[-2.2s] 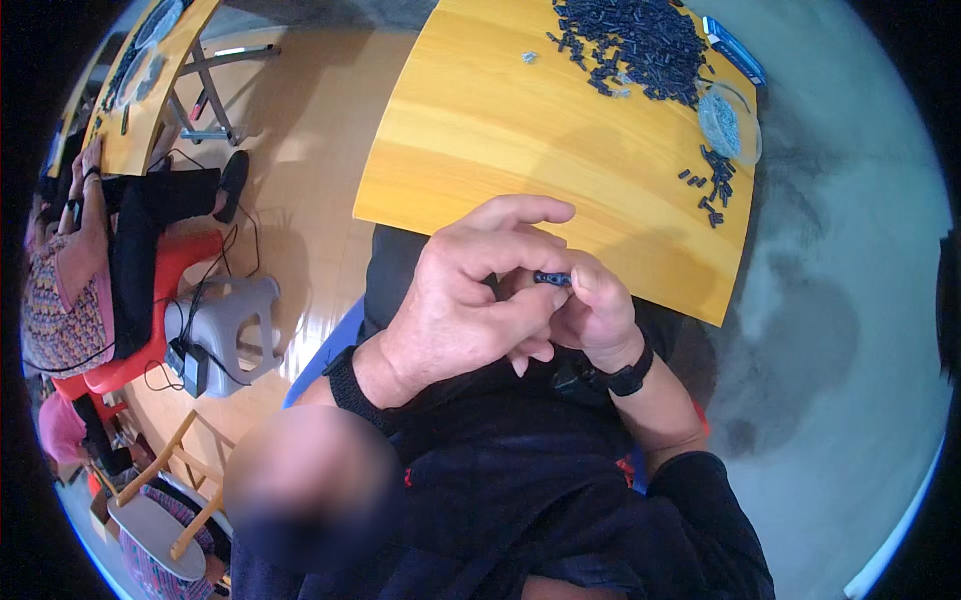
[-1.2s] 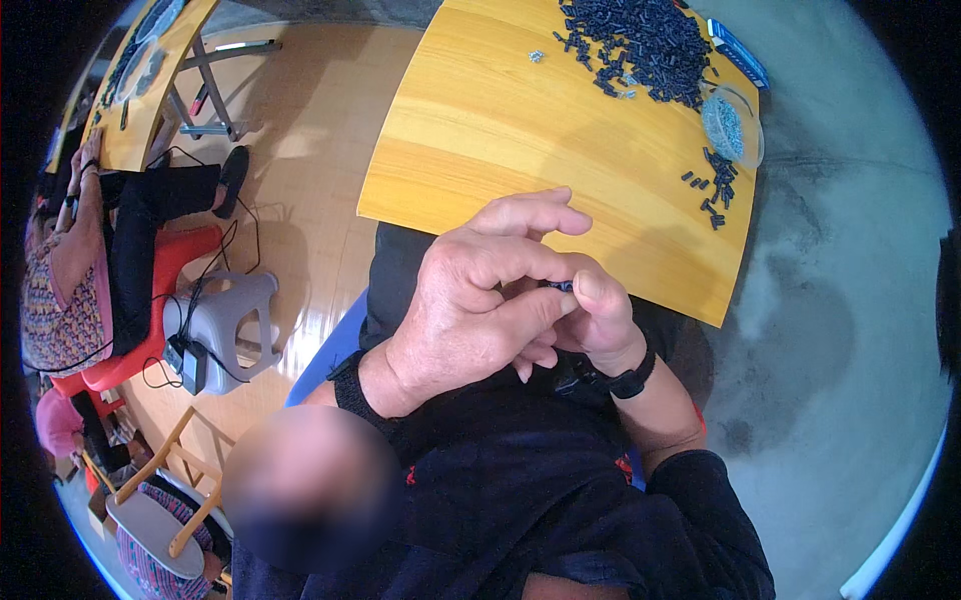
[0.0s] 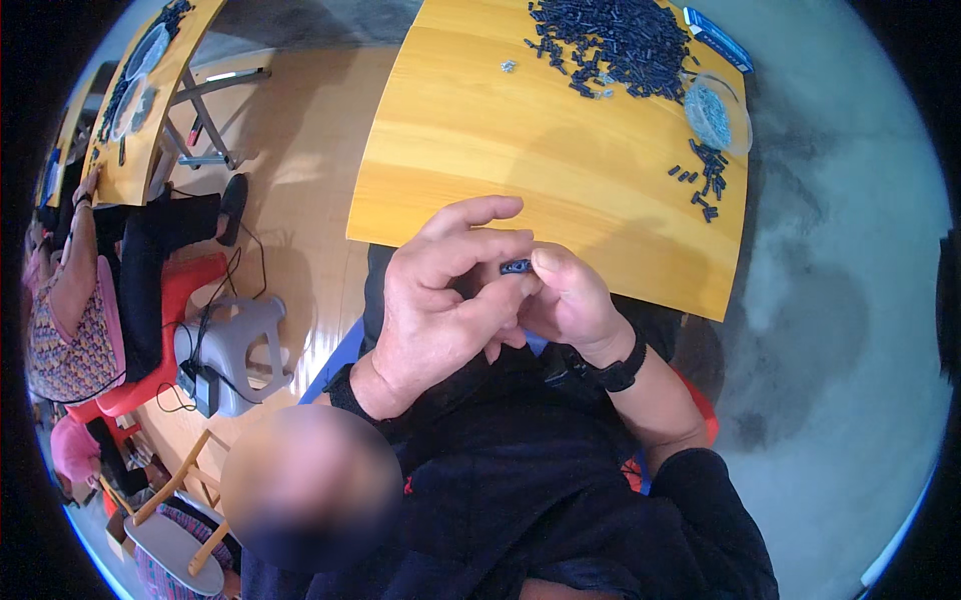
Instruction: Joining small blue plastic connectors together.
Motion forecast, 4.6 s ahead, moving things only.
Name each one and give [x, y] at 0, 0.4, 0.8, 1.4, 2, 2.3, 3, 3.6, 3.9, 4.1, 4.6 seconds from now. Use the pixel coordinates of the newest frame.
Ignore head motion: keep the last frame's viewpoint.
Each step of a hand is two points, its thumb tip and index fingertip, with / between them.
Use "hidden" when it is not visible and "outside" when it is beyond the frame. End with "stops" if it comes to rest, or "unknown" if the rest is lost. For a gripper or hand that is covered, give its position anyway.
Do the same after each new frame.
dark blue plastic connector: [515, 267] [512, 266] [511, 267] [507, 278] [507, 258] [505, 263] [501, 250] stops
left hand: [514, 282]/[525, 253] [513, 281]/[525, 254] [516, 282]/[524, 256] [519, 287]/[519, 273] [517, 274]/[518, 244] [512, 273]/[519, 247] [507, 264]/[507, 241] stops
right hand: [535, 242]/[502, 306] [541, 237]/[491, 292] [540, 242]/[500, 303] [504, 261]/[488, 301] [535, 230]/[499, 296] [528, 243]/[491, 286] [520, 231]/[511, 243] [533, 228]/[527, 239] [533, 227]/[527, 240] [531, 230]/[525, 244] [522, 237]/[517, 248]

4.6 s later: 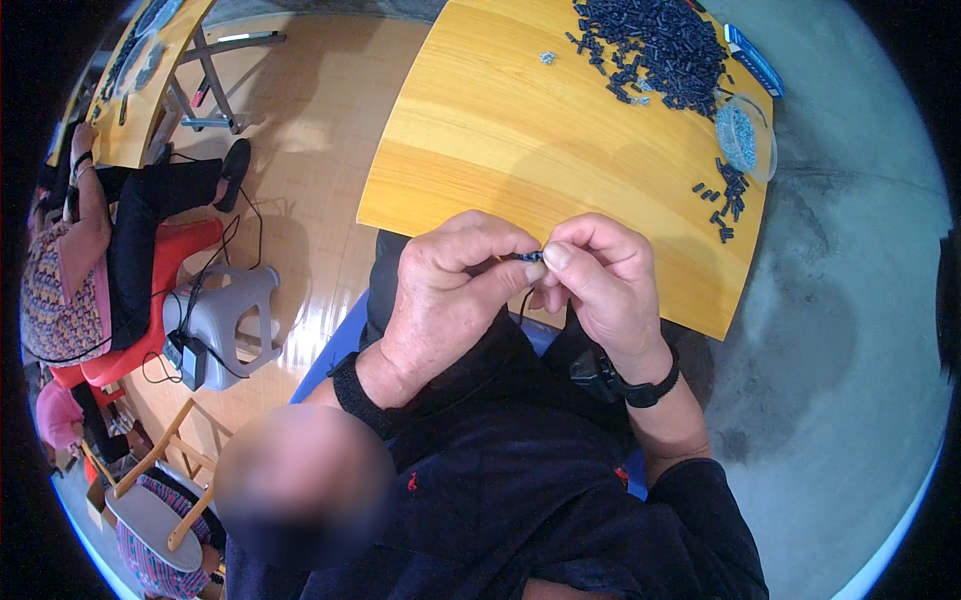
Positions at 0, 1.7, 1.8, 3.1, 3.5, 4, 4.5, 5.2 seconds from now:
dark blue plastic connector: [529, 256] [545, 295] [548, 298] [531, 282] [514, 253] [518, 260] [525, 259] [527, 269]
left hand: [531, 271]/[535, 253] [549, 309]/[566, 291] [551, 312]/[567, 294] [529, 296]/[537, 277] [513, 261]/[516, 247] [531, 268]/[521, 245] [531, 274]/[535, 261] [532, 275]/[536, 268]
right hand: [553, 247]/[546, 256] [554, 274]/[503, 294] [555, 280]/[502, 301] [563, 230]/[508, 306] [557, 241]/[522, 265] [539, 264]/[535, 256] [545, 259]/[539, 263] [541, 262]/[546, 269]

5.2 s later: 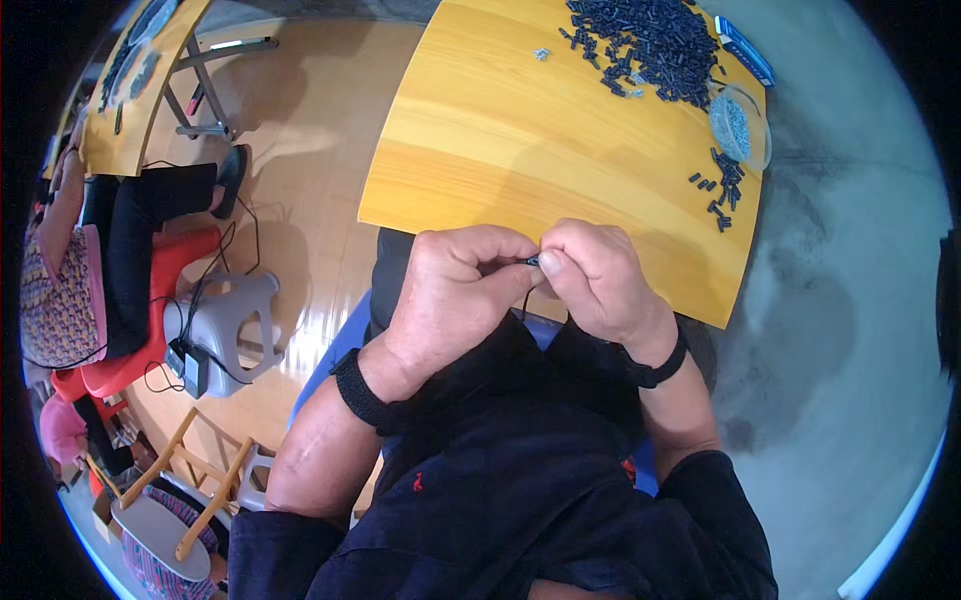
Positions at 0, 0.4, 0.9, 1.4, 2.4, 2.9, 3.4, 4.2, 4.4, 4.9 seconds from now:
dark blue plastic connector: hidden hidden hidden hidden hidden hidden hidden [603, 95] [622, 87] [592, 154]
dark blue plastic connector: hidden hidden hidden hidden [616, 88] [616, 88] [622, 87] [668, 102] stops
right hand: [544, 253]/[549, 261] [537, 245]/[544, 271] [549, 234]/[541, 268] [559, 234]/[542, 245] [669, 171]/[671, 174] [626, 109]/[628, 115] [605, 101]/[608, 100] [604, 98]/[602, 101] [615, 94]/[616, 95] [599, 162]/[595, 155]

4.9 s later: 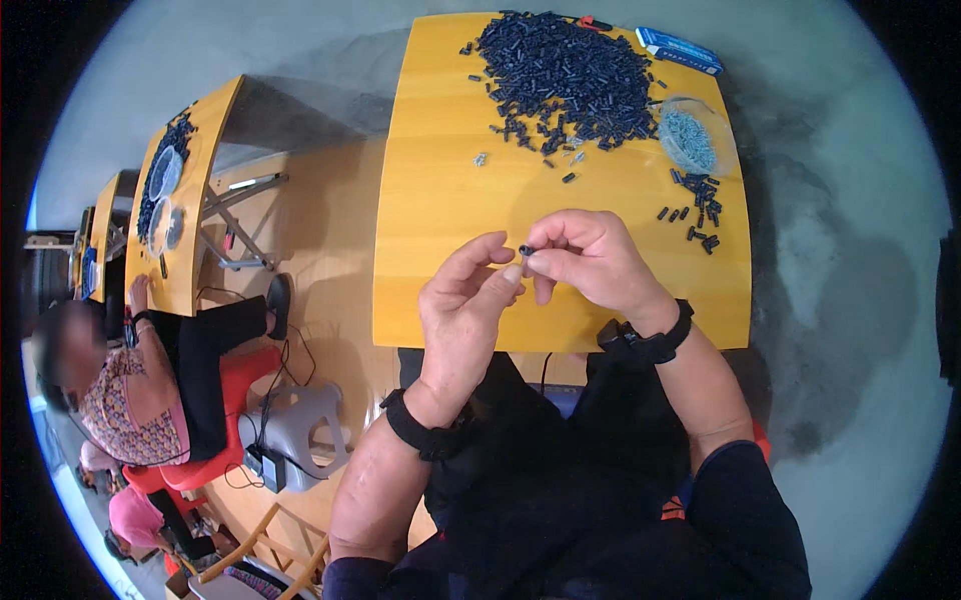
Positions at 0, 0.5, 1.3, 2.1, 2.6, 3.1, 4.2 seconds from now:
dark blue plastic connector: [527, 250] [523, 290] [502, 294] [492, 289] [505, 302] [509, 319] [509, 319]
left hand: [507, 268]/[500, 238] [522, 298]/[526, 281] [485, 284]/[501, 272] [476, 283]/[495, 270] [494, 294]/[501, 266] [517, 329]/[521, 314] [513, 326]/[510, 317]
right hand: [535, 256]/[531, 250] [538, 299]/[530, 294] [527, 308]/[530, 298] [527, 297]/[523, 289] [515, 297]/[502, 298] [521, 314]/[520, 314] [585, 167]/[575, 165]

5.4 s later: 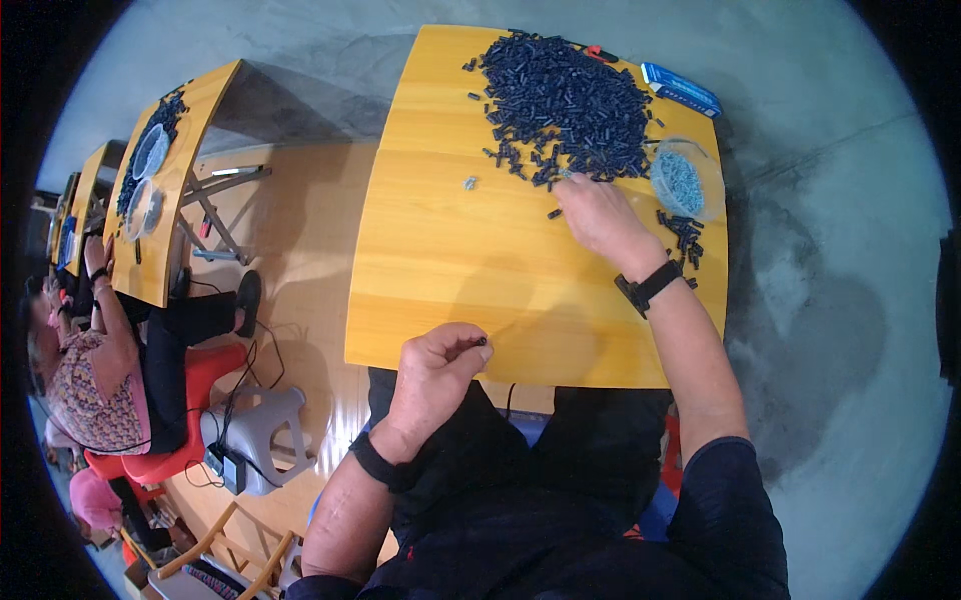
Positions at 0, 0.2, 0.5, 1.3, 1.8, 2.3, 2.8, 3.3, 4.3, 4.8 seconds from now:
dark blue plastic connector: [482, 340] [479, 339] [479, 336] [505, 346] [518, 359] [514, 366] [515, 362] [510, 365] [507, 357] [504, 357]
small light blue plastic insert: hidden hidden [578, 236] [554, 338] [540, 355] [525, 374] [525, 366] [522, 363] [513, 355] hidden
left hand: [484, 350]/[484, 342] [480, 349]/[483, 340] [484, 346]/[484, 335] [513, 362]/[512, 344] [514, 366]/[533, 358] [514, 373]/[530, 376] [518, 371]/[530, 370] [515, 377]/[521, 361] [511, 369]/[515, 353] [507, 365]/[514, 357]
right hand: [572, 203]/[571, 204] [583, 203]/[582, 200] [587, 235]/[578, 234] [569, 333]/[557, 326] [539, 370]/[533, 365] [537, 378]/[530, 367] [534, 370]/[532, 367] [535, 360]/[529, 359] [522, 353]/[521, 352] [520, 357]/[515, 350]

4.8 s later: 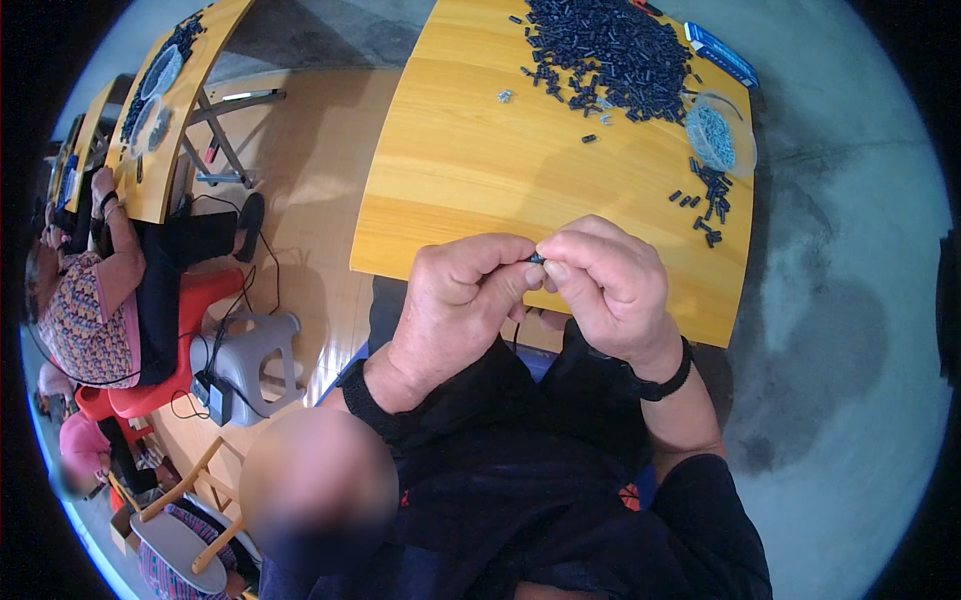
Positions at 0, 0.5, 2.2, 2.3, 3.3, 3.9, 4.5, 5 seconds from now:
dark blue plastic connector: [535, 259] [527, 260] [518, 260] [516, 260] [503, 248] [497, 243] [501, 234] [511, 243]
left hand: [536, 270]/[543, 262] [534, 266]/[544, 257] [519, 274]/[520, 261] [518, 273]/[519, 261] [506, 262]/[506, 247] [504, 256]/[503, 245] [504, 250]/[505, 231] [511, 260]/[515, 240]
right hand: [553, 261]/[550, 251] [542, 285]/[543, 251] [596, 114]/[598, 115] [595, 114]/[598, 115] [591, 111]/[593, 112] [599, 123]/[598, 118] [606, 118]/[601, 114] [556, 231]/[547, 223]

